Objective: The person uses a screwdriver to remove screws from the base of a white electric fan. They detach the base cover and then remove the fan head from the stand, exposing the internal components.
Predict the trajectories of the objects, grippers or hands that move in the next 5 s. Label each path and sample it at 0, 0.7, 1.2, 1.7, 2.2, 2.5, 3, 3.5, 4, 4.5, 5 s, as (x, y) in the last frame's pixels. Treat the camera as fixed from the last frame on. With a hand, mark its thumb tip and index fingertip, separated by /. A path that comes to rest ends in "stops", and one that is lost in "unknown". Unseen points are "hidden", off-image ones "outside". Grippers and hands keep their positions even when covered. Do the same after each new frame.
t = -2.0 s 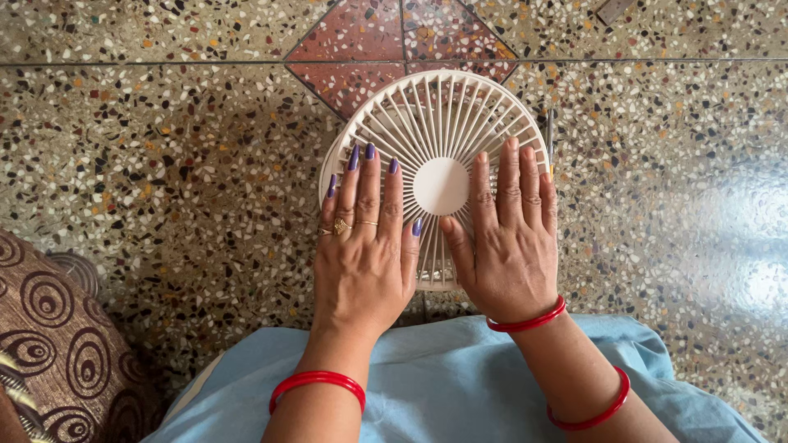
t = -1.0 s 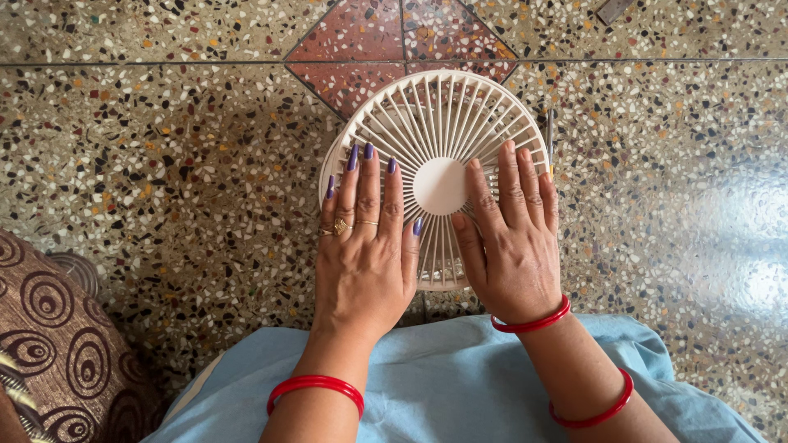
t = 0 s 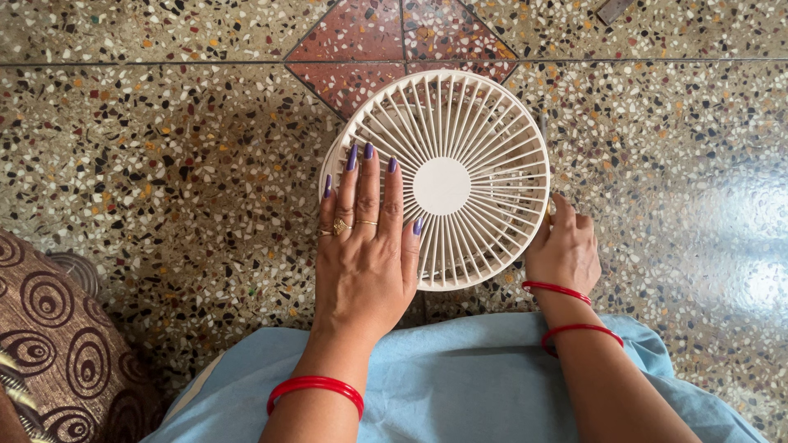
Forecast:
white electric fan: (438, 182) (433, 180) (442, 175) (414, 171) (340, 149) (408, 169) (403, 181) (398, 165) stops
yellow-handled screwdriver: (555, 173) (561, 156) (564, 183) (534, 216) (501, 218) (532, 216) (584, 182) (589, 184) (627, 180) (633, 176) (614, 195)
left hand: (412, 227)/(389, 163) (341, 214)/(331, 209) (354, 197)/(317, 186) (325, 177)/(301, 176) (365, 217)/(339, 187) (493, 269)/(501, 236) (473, 284)/(390, 178) (467, 255)/(370, 165) (380, 202)/(285, 171) (381, 198)/(304, 185) (386, 198)/(304, 188)
right hand: (544, 221)/(556, 199) (552, 184)/(565, 169) (550, 187)/(532, 205) (524, 213)/(510, 221) (507, 204)/(484, 204) (547, 196)/(518, 206) (590, 183)/(568, 165) (578, 189)/(584, 177) (605, 178)/(623, 170) (602, 172)/(622, 168) (576, 193)/(599, 190)

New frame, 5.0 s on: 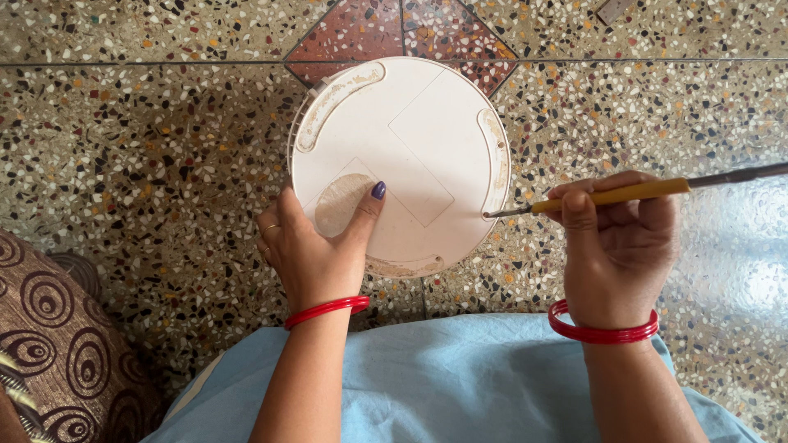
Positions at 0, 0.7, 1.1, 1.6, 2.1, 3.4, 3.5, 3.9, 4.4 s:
white electric fan: (399, 167) (399, 167) (399, 167) (399, 167) (397, 162) (330, 196) (332, 196) (337, 193) (340, 195)
yellow-handled screwdriver: (612, 196) (607, 192) (605, 196) (608, 199) (600, 173) (530, 135) (535, 135) (572, 136) (534, 100)
left hand: (385, 198)/(303, 189) (384, 195)/(300, 179) (386, 197)/(299, 181) (386, 196)/(293, 178) (383, 190)/(298, 172) (314, 236)/(193, 145) (327, 224)/(206, 135) (340, 220)/(213, 130) (373, 221)/(237, 127)
right hand: (574, 194)/(597, 191) (567, 192)/(589, 192) (568, 197)/(587, 187) (583, 193)/(603, 188) (574, 173)/(609, 162) (508, 132)/(539, 129) (515, 132)/(554, 120) (595, 113)/(627, 76) (510, 152)/(527, 154)

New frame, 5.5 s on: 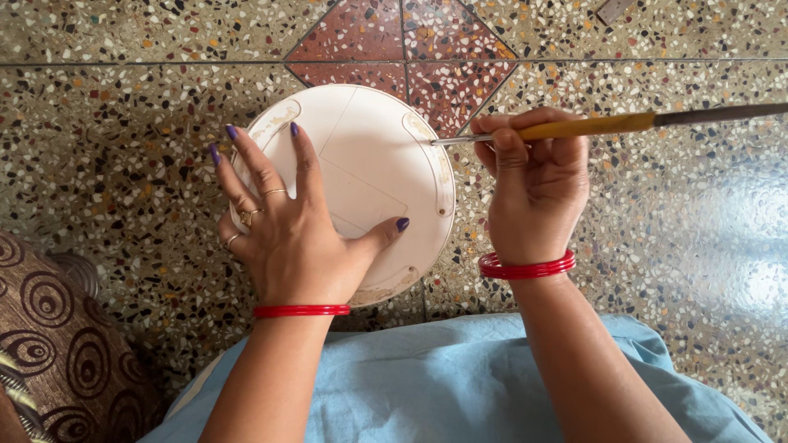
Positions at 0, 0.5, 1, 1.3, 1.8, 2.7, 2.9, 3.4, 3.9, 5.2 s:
yellow-handled screwdriver: (579, 127) (577, 117) (588, 122) (586, 114) (585, 108) (587, 122) (582, 98) (579, 97) (577, 95) (583, 105)
left hand: (399, 231)/(294, 125) (399, 226)/(301, 129) (391, 235)/(305, 129) (396, 232)/(306, 129) (396, 230)/(304, 129) (395, 231)/(306, 133) (394, 231)/(306, 132) (393, 230)/(307, 131) (393, 231)/(309, 132) (392, 233)/(314, 130)
right hand: (503, 131)/(519, 124) (508, 120)/(521, 113) (517, 125)/(531, 118) (523, 111)/(526, 114) (522, 117)/(561, 90) (535, 116)/(579, 92) (536, 86)/(550, 92) (536, 105)/(566, 75) (526, 99)/(552, 84) (527, 113)/(570, 72)

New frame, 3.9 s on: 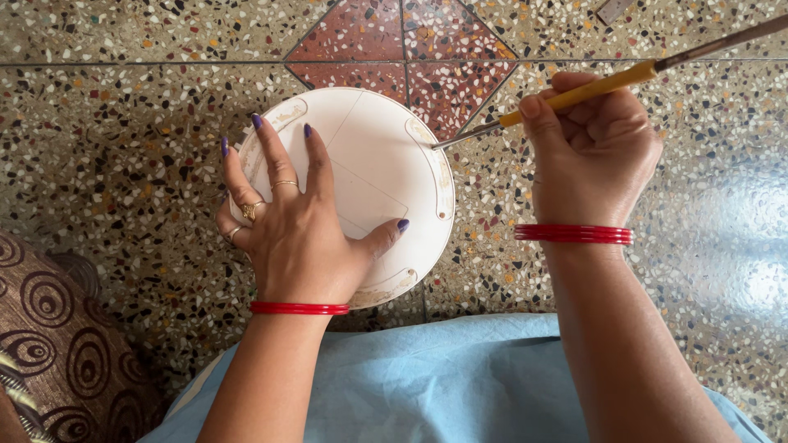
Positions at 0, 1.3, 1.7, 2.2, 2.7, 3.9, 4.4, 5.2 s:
white electric fan: (343, 198) (343, 197) (344, 197) (344, 197) (345, 197) (349, 185) (356, 175) (349, 174)
yellow-handled screwdriver: (579, 95) (584, 104) (575, 89) (589, 107) (587, 129) (597, 154) (606, 127) (611, 147)
right hand: (527, 99)/(554, 83) (528, 113)/(572, 72) (520, 98)/(549, 78) (531, 108)/(567, 103) (537, 133)/(576, 117) (542, 173)/(572, 141) (545, 137)/(571, 129) (557, 148)/(574, 141)

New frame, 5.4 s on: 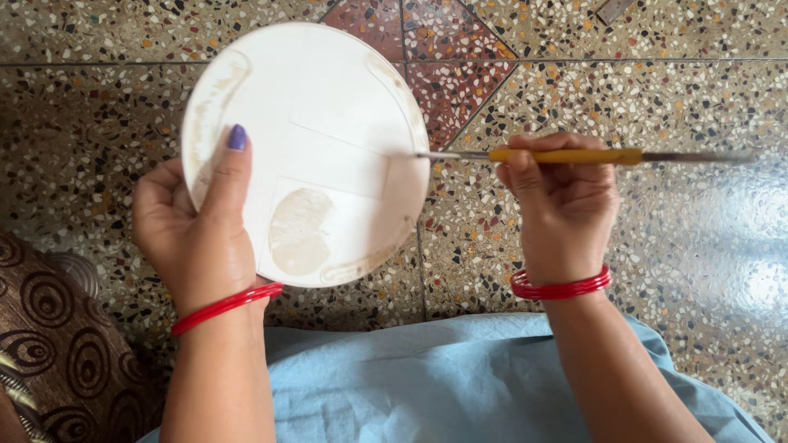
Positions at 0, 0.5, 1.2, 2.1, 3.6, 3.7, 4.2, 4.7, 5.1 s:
white electric fan: (305, 155) (306, 149) (306, 151) (303, 148) (299, 148) (297, 146) (271, 131) (275, 130) (281, 129)
yellow-handled screwdriver: (568, 156) (570, 146) (569, 137) (562, 149) (563, 158) (587, 155) (557, 149) (536, 139) (540, 148)
left hand: (232, 138)/(200, 154) (282, 162)/(208, 124) (292, 174)/(211, 153) (297, 180)/(204, 146) (254, 173)/(218, 167) (254, 167)/(211, 164) (241, 172)/(192, 174) (253, 170)/(201, 169) (275, 179)/(218, 157)
right hand: (519, 153)/(538, 144) (527, 131)/(523, 135) (534, 128)/(530, 131) (539, 138)/(540, 137) (572, 145)/(570, 148) (596, 142)/(597, 140) (555, 141)/(572, 136) (532, 126)/(537, 128) (518, 136)/(527, 130)

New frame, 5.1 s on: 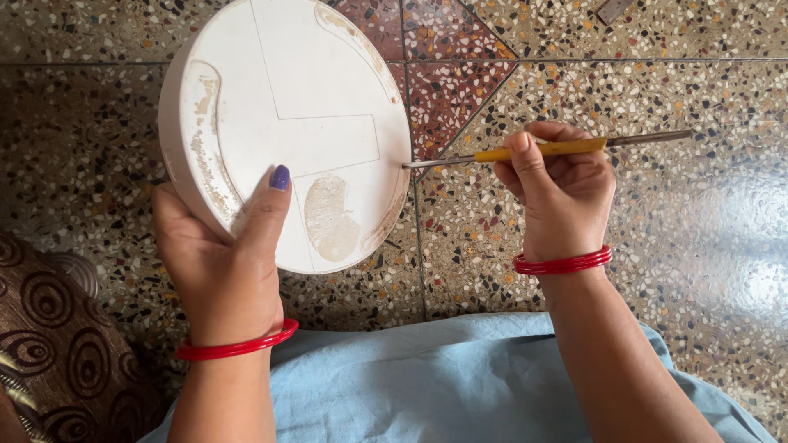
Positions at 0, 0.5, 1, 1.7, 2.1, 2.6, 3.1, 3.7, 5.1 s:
left hand: (278, 181)/(222, 159) (277, 183)/(222, 162) (254, 183)/(232, 154) (268, 152)/(192, 128) (268, 155)/(192, 131) (266, 151)/(192, 129) (267, 157)/(195, 133) (268, 158)/(192, 131) (266, 164)/(197, 140)
right hand: (521, 138)/(530, 132) (548, 129)/(542, 134) (535, 142)/(543, 135) (510, 155)/(514, 155) (528, 145)/(530, 144) (523, 159)/(545, 127) (541, 135)/(531, 141) (545, 142)/(555, 136) (540, 140)/(554, 119)

